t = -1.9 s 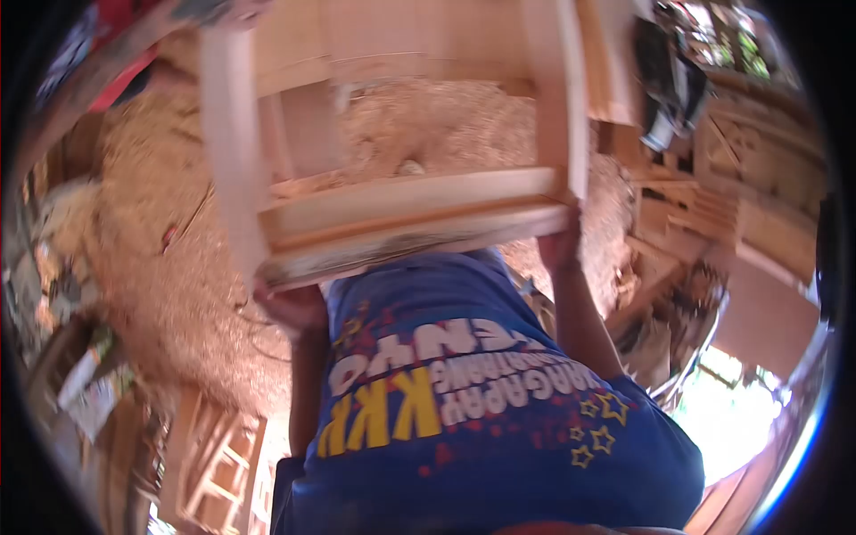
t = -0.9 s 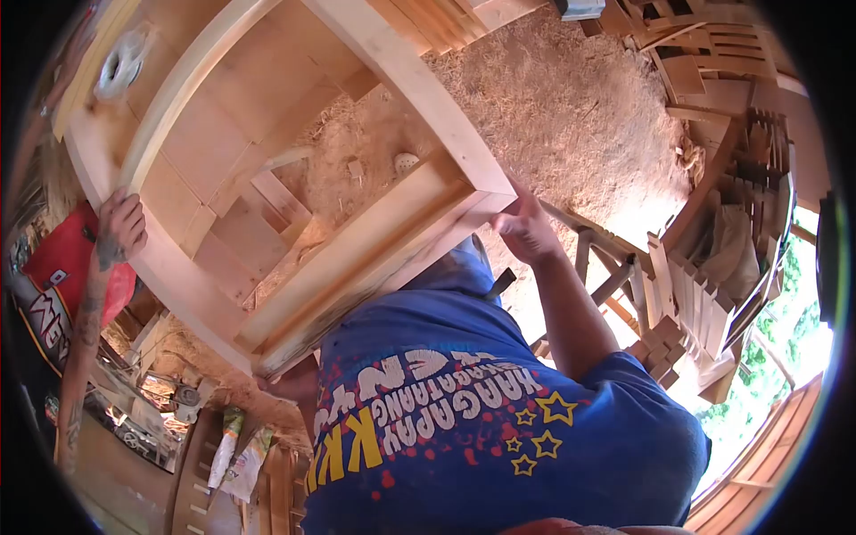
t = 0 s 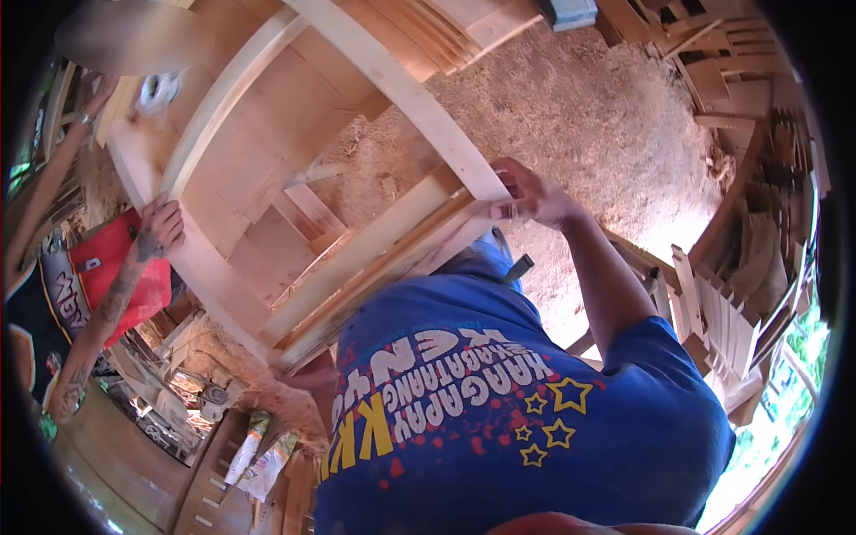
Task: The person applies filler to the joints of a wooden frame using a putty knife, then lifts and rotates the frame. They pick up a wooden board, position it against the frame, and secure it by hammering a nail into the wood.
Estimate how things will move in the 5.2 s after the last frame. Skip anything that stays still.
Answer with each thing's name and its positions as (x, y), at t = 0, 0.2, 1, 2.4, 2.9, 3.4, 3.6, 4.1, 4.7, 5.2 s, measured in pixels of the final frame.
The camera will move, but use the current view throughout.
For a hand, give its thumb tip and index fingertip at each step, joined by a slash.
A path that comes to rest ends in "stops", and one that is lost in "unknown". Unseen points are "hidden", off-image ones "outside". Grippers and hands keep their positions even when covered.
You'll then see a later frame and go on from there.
wooden board with a dark streak: (388, 277) (379, 282) (366, 290) (358, 295) (353, 293) (340, 293) (340, 292) (345, 287) (335, 353) (278, 294)
left hand: (267, 363)/(274, 328) (270, 371)/(272, 332) (273, 372)/(276, 340) (266, 379)/(270, 343) (264, 372)/(269, 340) (256, 366)/(261, 336) (254, 365)/(259, 334) (253, 362)/(263, 328) (249, 417)/(256, 391) (217, 364)/(221, 358)
right hand: (492, 215)/(484, 175) (486, 210)/(483, 171) (496, 203)/(482, 163) (498, 190)/(484, 166) (492, 190)/(478, 162) (489, 179)/(476, 152) (488, 179)/(475, 151) (483, 176)/(471, 147) (533, 212)/(513, 193) (410, 124)/(457, 106)

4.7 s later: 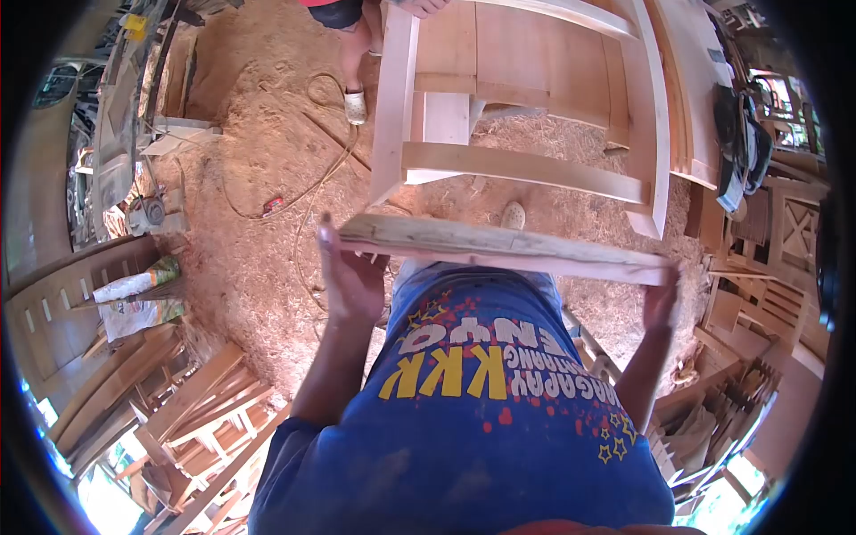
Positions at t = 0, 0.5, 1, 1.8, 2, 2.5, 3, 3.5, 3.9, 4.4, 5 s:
wooden board with a dark streak: (508, 249) (526, 159) (530, 133) (515, 141) (521, 132) (547, 135) (539, 133) (529, 129) (490, 128) (357, 127) (383, 92)
left hand: (327, 230)/(348, 213) (374, 138)/(371, 141) (388, 118)/(383, 122) (375, 113)/(379, 106) (378, 109)/(376, 116) (384, 112)/(387, 112) (385, 110)/(388, 117) (386, 103)/(385, 118) (340, 93)/(342, 104) (263, 63)/(270, 57) outside
right hand: (680, 267)/(660, 253) (679, 175)/(682, 188) (665, 142)/(674, 157) (673, 195)/(678, 208) (676, 180)/(683, 183) (678, 176)/(681, 174) (683, 179)/(675, 173) (684, 178)/(677, 173) (672, 200)/(662, 207) (502, 248)/(505, 260) (445, 245)/(451, 256)

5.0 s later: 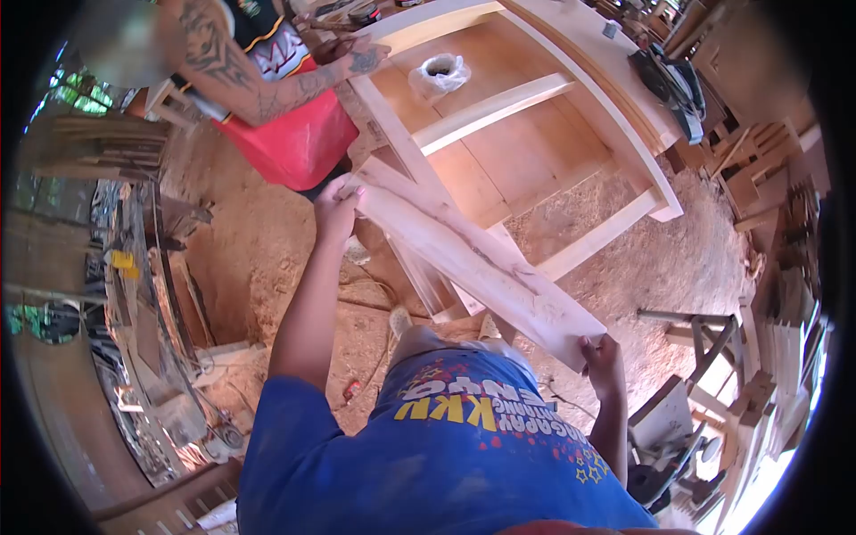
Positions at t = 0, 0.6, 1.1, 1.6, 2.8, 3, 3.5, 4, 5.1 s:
wooden board with a dark streak: (475, 261) (445, 205) (449, 205) (452, 194) (419, 179) (425, 181) stops
left hand: (362, 189)/(354, 175) (369, 115)/(361, 115) (322, 360)/(318, 359) (313, 244)/(315, 244) (303, 211)/(305, 211) (308, 223)/(308, 221) (318, 67)/(323, 66) outside (343, 11)/(346, 10)
right hand: (581, 337)/(582, 341) (513, 317)/(511, 341) (509, 308)/(506, 321) (493, 335)/(505, 349) (422, 193)/(445, 191) (426, 195)/(449, 191) (452, 185)/(463, 191) (396, 82)/(401, 81) (404, 45)/(410, 46)

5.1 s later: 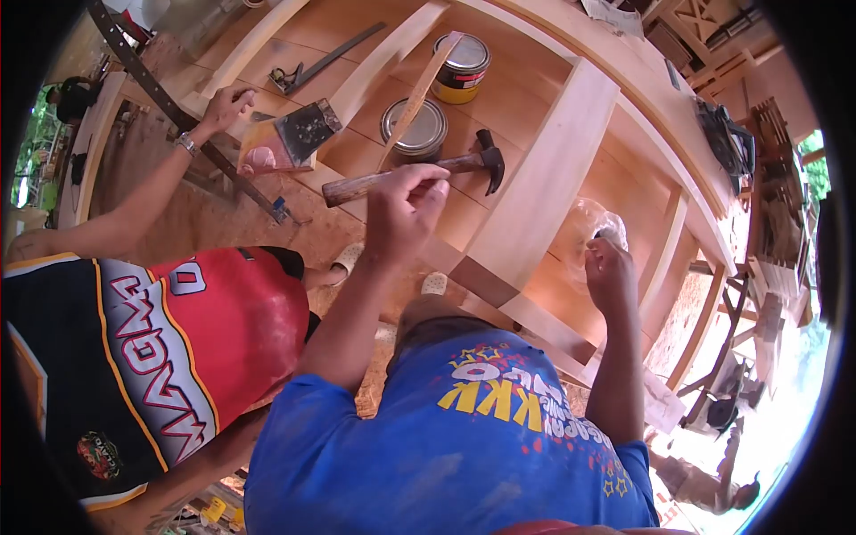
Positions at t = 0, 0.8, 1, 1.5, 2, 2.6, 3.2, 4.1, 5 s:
claw hammer with a wooden handle: (425, 170) (475, 143) (474, 143) (575, 315) (639, 460) (606, 477) (636, 469) (648, 451) (634, 483)
small bunch of nails: hidden hidden hidden hidden hidden hidden (644, 342) (655, 375) (695, 412)
left hand: (442, 184)/(441, 174) (478, 159)/(470, 155) (478, 170)/(475, 157) (655, 301)/(639, 278) (617, 261)/(621, 262) (612, 262)/(611, 259) (654, 331)/(651, 326) (671, 362)/(666, 362) (697, 411)/(697, 409)
right hand: (592, 252)/(593, 246) (642, 353)/(643, 344) (659, 383)/(661, 376) (630, 427)/(653, 406) (660, 437)/(661, 434) (626, 459)/(627, 457) (652, 446)/(648, 452) (666, 431)/(660, 436) (636, 478)/(633, 482)

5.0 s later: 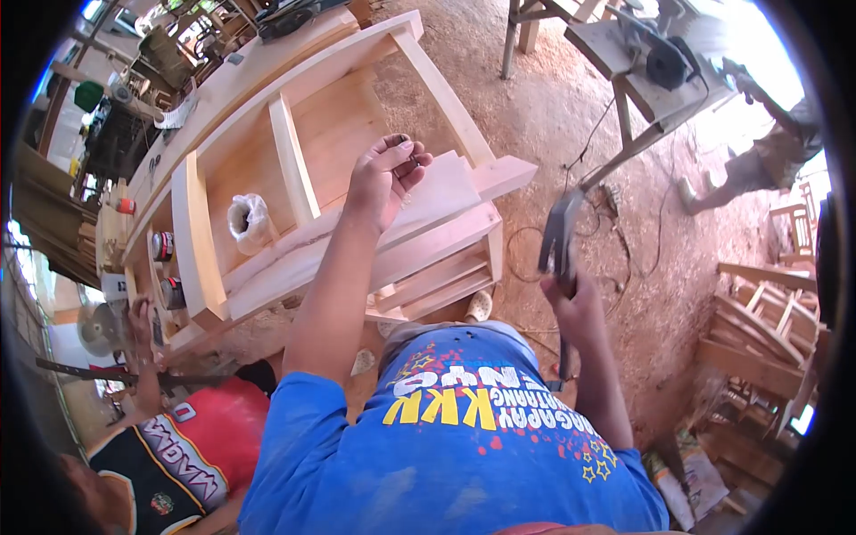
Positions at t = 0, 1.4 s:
claw hammer with a wooden handle: (566, 288) (562, 319)
small bunch of nails: (408, 150) (441, 154)
left hand: (407, 144)/(407, 144) (447, 161)/(443, 161)
right hand: (544, 284)/(557, 290) (548, 309)/(552, 308)

